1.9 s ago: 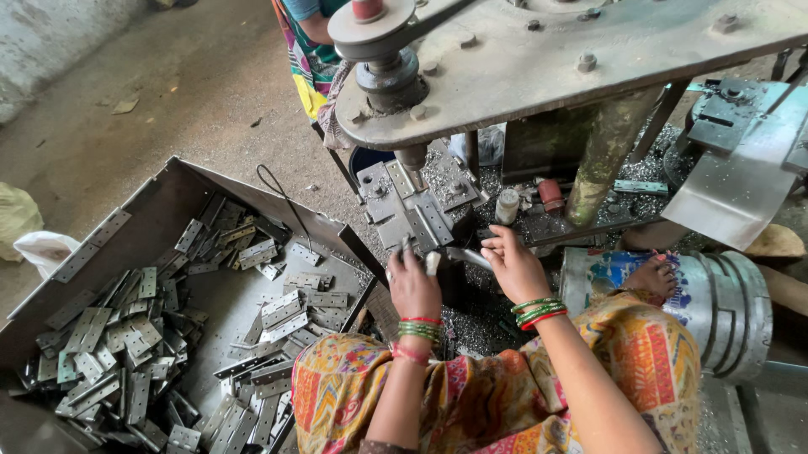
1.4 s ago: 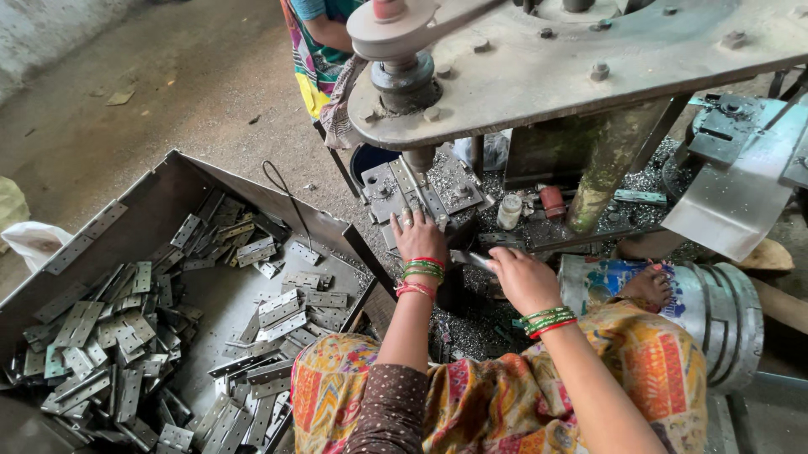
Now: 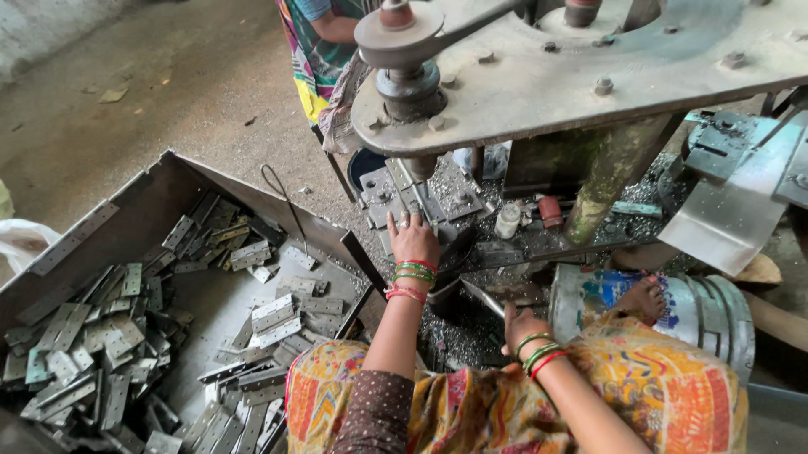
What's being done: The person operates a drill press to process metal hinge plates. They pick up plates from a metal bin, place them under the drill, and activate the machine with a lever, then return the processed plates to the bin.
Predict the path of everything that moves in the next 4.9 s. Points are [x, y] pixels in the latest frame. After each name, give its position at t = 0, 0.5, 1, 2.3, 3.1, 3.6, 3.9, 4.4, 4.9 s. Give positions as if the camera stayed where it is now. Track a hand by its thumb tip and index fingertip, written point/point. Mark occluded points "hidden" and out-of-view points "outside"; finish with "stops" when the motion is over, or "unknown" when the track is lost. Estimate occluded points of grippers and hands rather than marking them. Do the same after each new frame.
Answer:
metal drill press lever: [485, 298] [485, 297] [486, 296] [484, 282] [491, 280] [491, 284] [492, 299] stops
steel hinge plate: [418, 203] [415, 197] [412, 191] [439, 229] [410, 225] [429, 214] [428, 208] [422, 204] [416, 194]
left hand: [431, 233]/[424, 225] [428, 220]/[419, 219] [425, 214]/[420, 218] [460, 262]/[447, 253] [417, 249]/[393, 227] [442, 241]/[432, 238] [440, 239]/[431, 236] [433, 230]/[427, 225] [432, 219]/[426, 222]
right hand: [506, 344]/[514, 306] [505, 348]/[513, 300] [503, 349]/[513, 296] [506, 298]/[510, 289] [503, 311]/[512, 289] [511, 319]/[513, 290] [510, 348]/[520, 317] [513, 350]/[520, 305] [511, 356]/[521, 302]

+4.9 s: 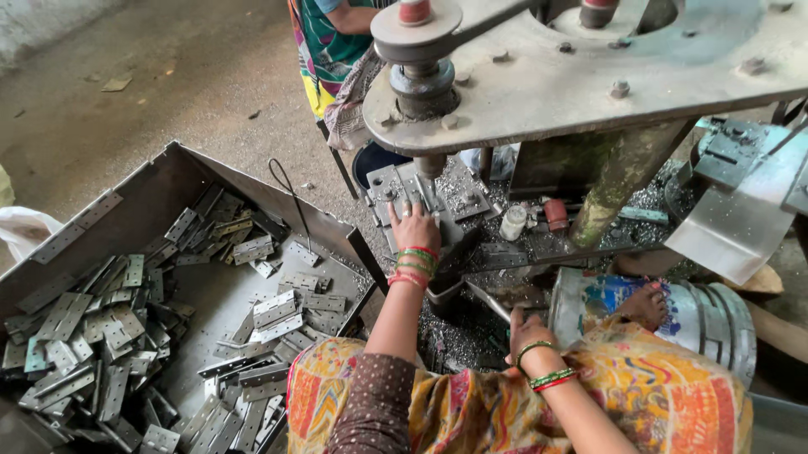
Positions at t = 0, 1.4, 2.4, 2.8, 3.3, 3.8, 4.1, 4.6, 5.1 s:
metal drill press lever: [489, 301] [493, 271] [487, 281] [489, 282] [496, 289] [494, 290] [489, 300] [492, 303] [494, 305]
steel hinge plate: hidden hidden [437, 225] [431, 214] [435, 219] [431, 215] [427, 206] [424, 198] [420, 190]
left hand: [435, 217]/[429, 220] [309, 304]/[303, 300] [457, 258]/[433, 228] [444, 234]/[432, 219] [444, 243]/[435, 232] [436, 239]/[431, 232] [432, 230]/[429, 228] [429, 217]/[426, 214] [426, 212]/[426, 211]
right hand: [510, 357]/[522, 304] [511, 290]/[516, 274] [500, 305]/[505, 278] [506, 314]/[511, 288] [509, 322]/[521, 297] [506, 327]/[519, 303] [509, 355]/[522, 315] [513, 358]/[522, 308] [513, 360]/[522, 307]

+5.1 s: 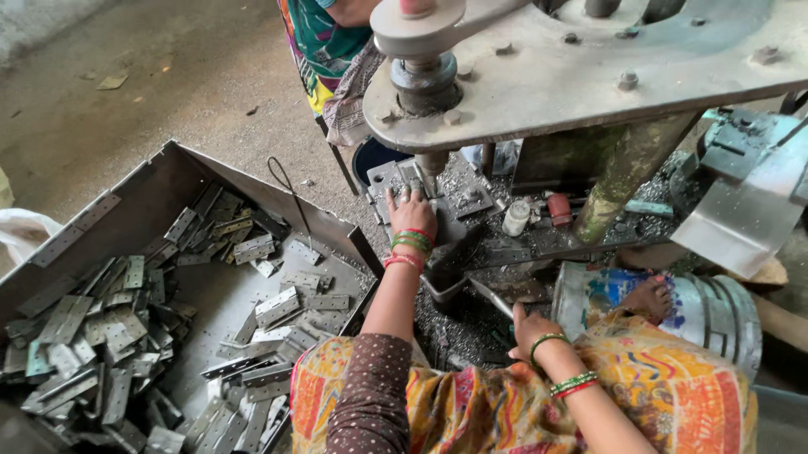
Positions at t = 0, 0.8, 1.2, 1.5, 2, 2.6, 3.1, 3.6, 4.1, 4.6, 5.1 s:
metal drill press lever: [492, 298] [481, 266] [485, 273] [486, 271] [490, 290] [488, 296] [487, 289] [489, 286] [493, 269] [491, 270] [486, 272]
steel hinge plate: [418, 183] [434, 210] [421, 216] [439, 222] [431, 199] [426, 200] [419, 187] [406, 177] [421, 179] stops
steel hinge plate: hidden hidden hidden hidden hidden hidden hidden hidden hidden [271, 319] [427, 217]
left hand: [424, 205]/[424, 204] [443, 229]/[434, 223] [420, 238]/[411, 210] [442, 251]/[435, 232] [442, 232]/[433, 225] [435, 223]/[427, 219] [428, 214]/[424, 214] [434, 214]/[431, 216] [284, 343]/[282, 322] [270, 337]/[277, 325] [426, 238]/[429, 216]
right hand: [511, 352]/[520, 300] [500, 298]/[504, 270] [498, 300]/[504, 271] [498, 300]/[502, 271] [505, 342]/[516, 293] [504, 345]/[517, 296] [502, 338]/[514, 290] [506, 343]/[520, 292] [516, 286]/[528, 282] [508, 288]/[516, 276] [501, 294]/[507, 274]

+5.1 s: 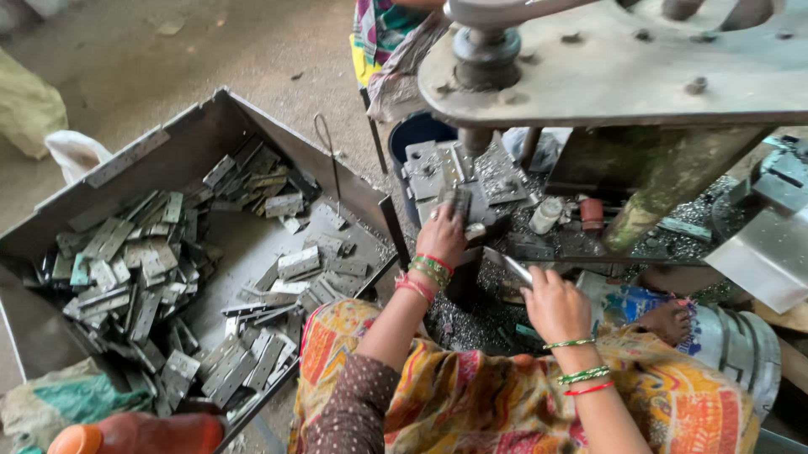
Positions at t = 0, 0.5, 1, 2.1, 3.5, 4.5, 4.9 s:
metal drill press lever: [511, 266] [511, 266] [511, 291] [508, 286] [515, 272] [509, 300] [510, 299]
steel hinge plate: [457, 206] [465, 200] [463, 196] [453, 180] [444, 207] [462, 202] [462, 200]
left hand: [454, 226]/[459, 204] [469, 225]/[460, 209] [474, 220]/[462, 210] [456, 204]/[454, 203] [458, 217]/[460, 203] [471, 229]/[461, 217] [470, 229]/[461, 218]
right hand: [524, 290]/[532, 270] [522, 292]/[532, 272] [524, 333]/[541, 295] [521, 329]/[542, 289] [525, 300]/[537, 276] [525, 346]/[543, 310] [528, 349]/[541, 313]

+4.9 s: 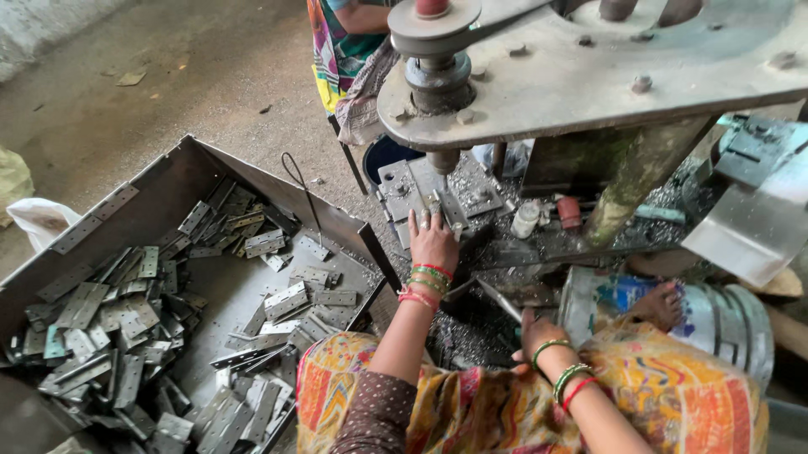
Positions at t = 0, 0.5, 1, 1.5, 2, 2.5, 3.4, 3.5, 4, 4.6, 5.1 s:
metal drill press lever: [500, 300] [500, 296] [502, 294] [501, 299] [503, 263] [501, 266] [494, 270] stops
steel hinge plate: [442, 208] [440, 195] [434, 186] [430, 181] stops
steel hinge plate: hidden hidden hidden hidden hidden [287, 312] [409, 197] [430, 208] [428, 215] [430, 214] [435, 230]
left hand: [453, 236]/[444, 225] [444, 218]/[440, 211] [438, 209]/[436, 208] [440, 210]/[437, 210] [337, 282]/[334, 268] [289, 336]/[292, 327] [405, 212]/[408, 196] [417, 225]/[426, 211] [406, 232]/[406, 203] [432, 240]/[426, 211] [435, 261]/[430, 233]
right hand: [522, 348]/[532, 311] [524, 333]/[531, 303] [522, 349]/[533, 301] [517, 349]/[531, 307] [527, 291]/[539, 278] [519, 290]/[526, 270] [513, 298]/[519, 274] stops

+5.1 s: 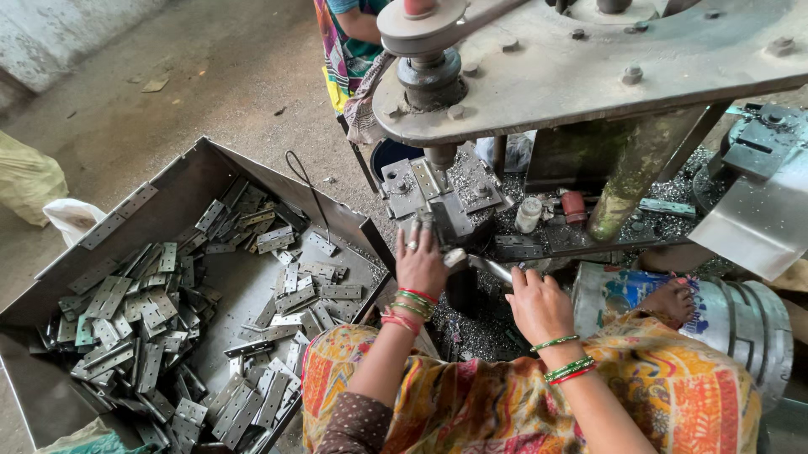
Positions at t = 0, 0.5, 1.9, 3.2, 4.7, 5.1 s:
metal drill press lever: [496, 270] [501, 275] [499, 290] [499, 282] [498, 269] [499, 272]
steel hinge plate: [436, 227] [442, 206] [434, 192] [431, 182] [424, 208] [431, 215]
left hand: [436, 258]/[431, 230] [451, 225]/[446, 213] [438, 214]/[437, 214] [438, 211]/[441, 211] [423, 233]/[407, 207] [446, 239]/[422, 215]
right hand: [508, 298]/[516, 271] [522, 308]/[526, 283] [516, 330]/[531, 297] [516, 332]/[526, 286] [510, 300]/[520, 275] [512, 303]/[520, 273]

